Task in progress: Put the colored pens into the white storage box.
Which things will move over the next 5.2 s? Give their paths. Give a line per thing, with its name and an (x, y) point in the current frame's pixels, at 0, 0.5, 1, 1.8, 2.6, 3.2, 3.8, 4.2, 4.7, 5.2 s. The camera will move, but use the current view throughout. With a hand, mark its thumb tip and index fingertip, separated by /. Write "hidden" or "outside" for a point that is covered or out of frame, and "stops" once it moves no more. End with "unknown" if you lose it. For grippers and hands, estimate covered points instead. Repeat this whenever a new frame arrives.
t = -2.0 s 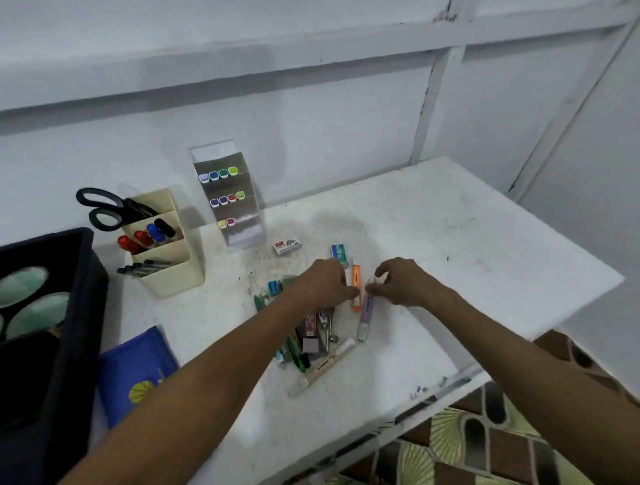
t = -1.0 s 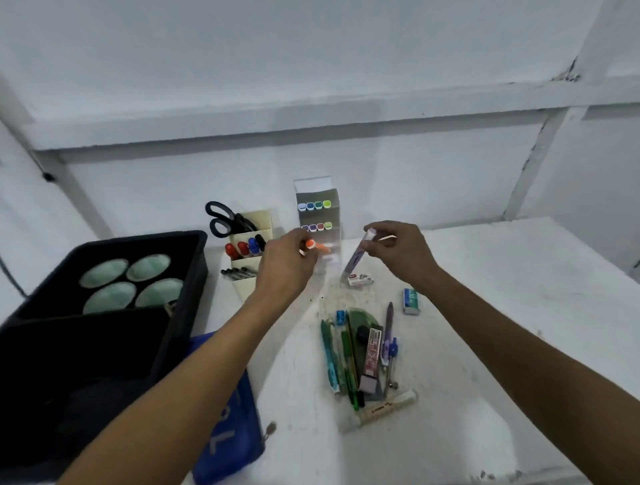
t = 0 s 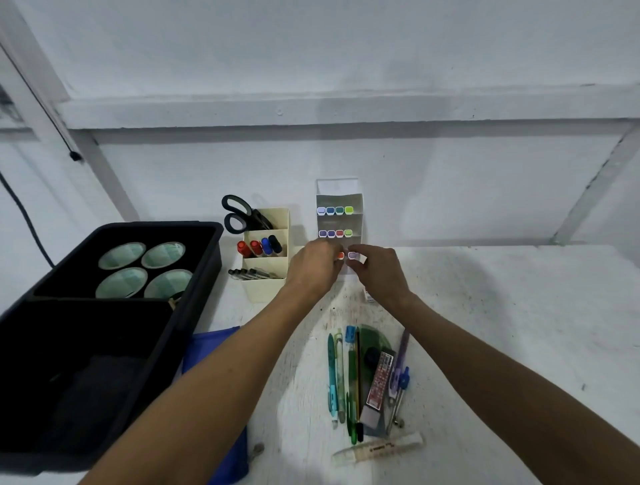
beige marker: (378, 449) (378, 449) (378, 449) (375, 448) (373, 320) (375, 262) (363, 258) (363, 257) (356, 253) (355, 253)
left hand: (339, 255)/(342, 254) (339, 255)/(340, 254) (338, 263)/(340, 249) (367, 363)/(375, 362) (330, 326)/(330, 317) (323, 325)/(317, 307) (322, 325)/(318, 301) stops
right hand: (348, 255)/(344, 255) (347, 257)/(341, 252) (349, 266)/(344, 245) (404, 462)/(398, 433) (395, 318)/(385, 310) (389, 264)/(387, 250) (368, 264)/(364, 251) (360, 260)/(361, 250) (359, 258)/(355, 245) (363, 258)/(355, 247)

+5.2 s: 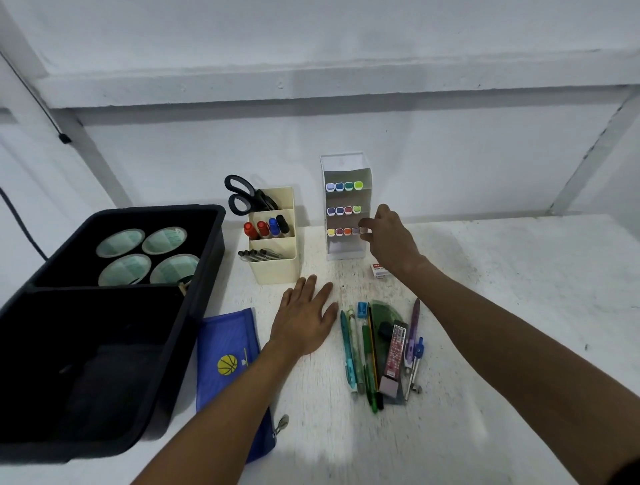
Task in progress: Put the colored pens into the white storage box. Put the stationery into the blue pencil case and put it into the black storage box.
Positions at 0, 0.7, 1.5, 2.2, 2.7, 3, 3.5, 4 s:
blue mesh pencil case: (232, 378) (232, 378) (235, 389) (316, 335) (427, 327) (468, 329) (471, 329) (486, 350)
left hand: (333, 303)/(327, 279) (334, 303)/(321, 293) (229, 375)/(213, 374) (312, 298)/(307, 308) (419, 294)/(421, 304) (416, 308)/(423, 306) (413, 295)/(411, 296) (392, 351)/(378, 358)
right hand: (371, 235)/(363, 224) (370, 275)/(366, 271) (255, 371)/(273, 373) (328, 313)/(312, 301) (444, 317)/(444, 285) (515, 313)/(514, 295) (505, 309)/(498, 295) (490, 331)/(489, 315)

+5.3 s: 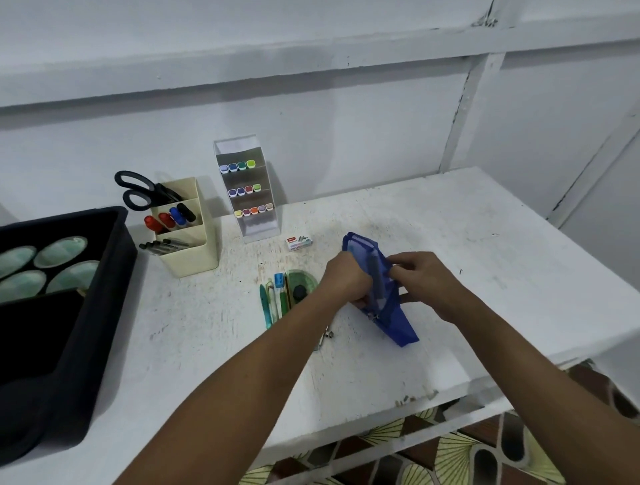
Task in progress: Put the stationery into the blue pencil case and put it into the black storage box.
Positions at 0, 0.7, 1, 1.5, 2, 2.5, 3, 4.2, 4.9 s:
purple pen: hidden (336, 283) (331, 266) (376, 285) (374, 284) stops
small black sharpener: (300, 293) (300, 293) (300, 293) (300, 293) (301, 291) (305, 289) (332, 281) hidden hidden
green protractor: (303, 283) (303, 283) (303, 283) (303, 283) (303, 283) (303, 283) hidden (314, 280) (353, 273)
left hand: (366, 283)/(366, 286) (333, 300)/(321, 304) (335, 268)/(327, 283) (372, 272)/(363, 280) (300, 294)/(289, 289) (312, 295)/(296, 287) (339, 284)/(330, 282) (311, 287)/(298, 280) (355, 279)/(348, 282)
right hand: (392, 270)/(381, 265) (389, 266)/(385, 257) (386, 267)/(383, 256) (388, 271)/(382, 258) (373, 277)/(367, 263) (370, 276)/(364, 262) (378, 271)/(372, 259) (382, 267)/(375, 256) (385, 268)/(377, 255)

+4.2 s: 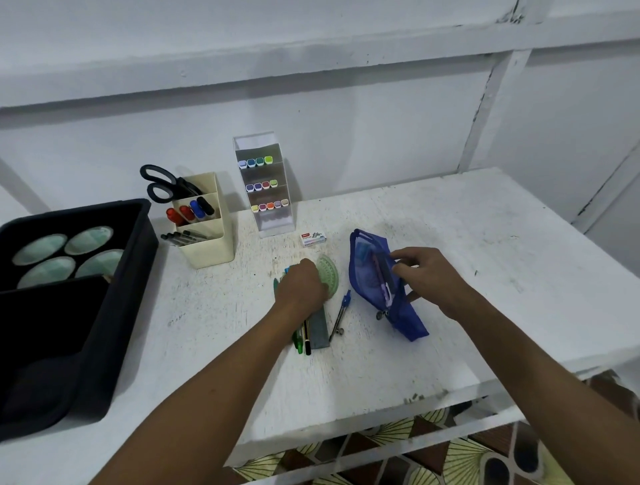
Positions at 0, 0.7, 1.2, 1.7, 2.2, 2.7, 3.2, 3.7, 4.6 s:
blue mesh pencil case: (383, 285) (386, 286) (380, 286) (371, 274) (364, 276) (375, 279) (399, 277) (390, 284) (390, 283)
green protractor: (326, 275) (365, 270) (365, 274) hidden hidden hidden hidden hidden hidden
gray translucent ruler: (317, 327) (317, 327) (317, 324) (306, 325) (337, 262) (362, 274) hidden hidden hidden
yellow and black pencil: (306, 336) (306, 336) (306, 336) (306, 336) (306, 336) (306, 336) (306, 336) (301, 315) (359, 279)
left hand: (323, 282)/(311, 275) (368, 276)/(360, 278) (314, 286)/(312, 282) (317, 282)/(314, 280) (341, 237)/(336, 245) (351, 266)/(354, 267) (333, 280)/(323, 273) (311, 298)/(287, 292) (369, 260)/(360, 274)
right hand: (395, 264)/(388, 254) (398, 266)/(391, 253) (394, 265)/(384, 255) (400, 264)/(395, 255) (382, 260)/(376, 252) (399, 259)/(391, 251) (418, 258)/(415, 249) (397, 265)/(392, 255) (401, 264)/(394, 255)

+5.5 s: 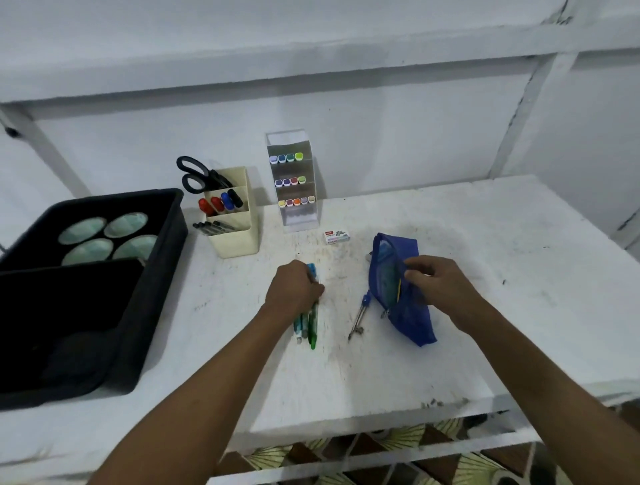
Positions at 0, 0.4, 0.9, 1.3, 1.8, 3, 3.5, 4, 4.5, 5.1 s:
blue mesh pencil case: (400, 288) (389, 287) (394, 285) (406, 287) (392, 290) (396, 286) (401, 288) (384, 290) (377, 288) (396, 288)
green pen: (313, 325) (311, 330) (358, 282) (417, 272) hidden hidden hidden hidden hidden hidden
pale green and white pen: (305, 325) (305, 325) (305, 325) (305, 325) (305, 325) (363, 274) (408, 275) hidden hidden (419, 269)
teal pen: (298, 326) (298, 326) (298, 326) (298, 326) (298, 326) (298, 326) (298, 326) (298, 303) (297, 278) (391, 282)
left hand: (320, 285)/(310, 286) (316, 295)/(307, 290) (360, 256)/(355, 270) (402, 260)/(401, 265) (329, 270)/(326, 271) (369, 258)/(361, 270) (384, 269)/(385, 272) (318, 272)/(300, 268) (294, 285)/(292, 287) (394, 258)/(389, 261)
right hand: (409, 270)/(402, 262) (396, 269)/(390, 260) (413, 267)/(404, 260) (424, 270)/(415, 261) (405, 271)/(397, 262) (414, 270)/(405, 263) (420, 272)/(412, 264) (386, 273)/(381, 265) (383, 271)/(379, 263) (423, 273)/(413, 265)

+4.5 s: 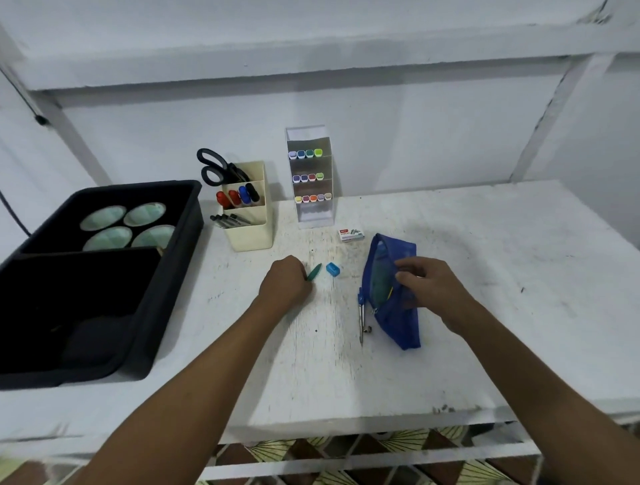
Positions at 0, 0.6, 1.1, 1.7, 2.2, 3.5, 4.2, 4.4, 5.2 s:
blue mesh pencil case: (391, 289) (411, 290) (421, 288) (428, 290) (430, 291) (416, 293) (434, 293) (431, 291) (456, 279)
teal pen: (311, 275) (412, 282) (447, 282) (447, 282) (447, 282) (447, 282) (447, 282) (447, 282) hidden
small light blue sharpener: (333, 269) (333, 269) hidden hidden (397, 258) (412, 291) (412, 291) (412, 291) hidden
metal compass with blue top: (362, 316) (362, 316) (362, 316) (362, 316) (362, 316) (356, 303) (429, 292) (430, 292) hidden
left hand: (307, 282)/(305, 283) (410, 259)/(404, 263) (379, 241)/(385, 242) (347, 274)/(336, 268) (403, 269)/(405, 258) (365, 289)/(358, 285) (418, 268)/(420, 266) (405, 265)/(395, 264) (500, 299)/(485, 303)
right hand: (398, 272)/(394, 264) (440, 276)/(429, 267) (463, 275)/(450, 267) (463, 277)/(452, 270) (459, 276)/(448, 268) (437, 277)/(429, 267) (466, 277)/(459, 271) (469, 280)/(469, 290) (479, 317)/(489, 308)

